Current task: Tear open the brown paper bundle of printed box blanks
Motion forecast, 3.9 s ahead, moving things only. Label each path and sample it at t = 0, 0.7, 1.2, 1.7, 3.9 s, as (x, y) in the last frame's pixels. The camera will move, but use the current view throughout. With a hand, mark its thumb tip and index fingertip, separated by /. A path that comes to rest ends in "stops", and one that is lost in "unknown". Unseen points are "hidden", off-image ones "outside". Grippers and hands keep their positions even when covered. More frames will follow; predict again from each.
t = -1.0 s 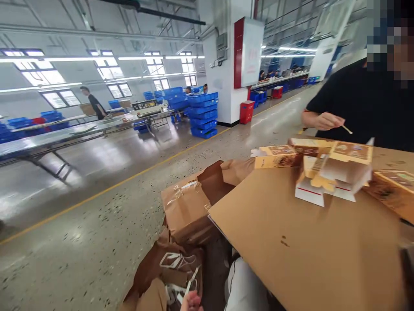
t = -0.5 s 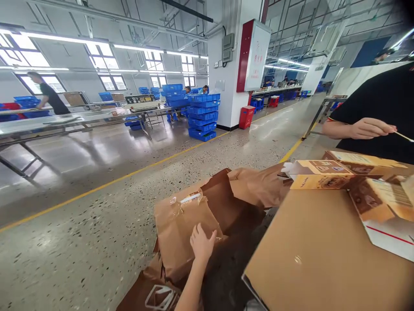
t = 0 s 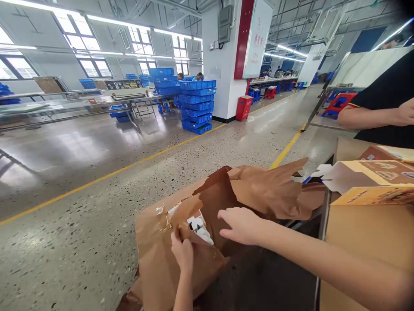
brown paper bundle wrapper: (194, 233) (190, 242) stops
left hand: (183, 230)/(179, 228) (177, 256)/(168, 254) (171, 269)/(166, 271) (158, 243)/(159, 237) (212, 260)/(215, 263)
right hand: (221, 233)/(221, 222) (193, 243)/(190, 233) (195, 245)/(193, 233) (168, 231)/(170, 225) (203, 242)/(203, 246)

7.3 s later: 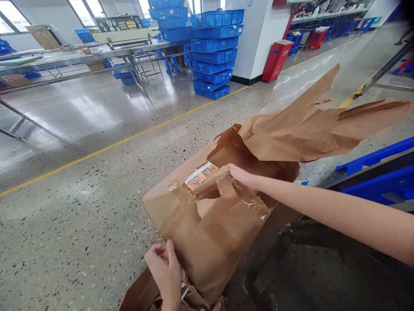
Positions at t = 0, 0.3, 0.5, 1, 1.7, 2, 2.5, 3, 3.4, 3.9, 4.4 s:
left hand: (170, 238)/(166, 241) (192, 203)/(187, 193) (194, 202)/(190, 201) (189, 201)/(190, 208) (194, 198)/(190, 202) (192, 197)/(190, 208) (188, 185)/(185, 199) (177, 191)/(181, 203) stops

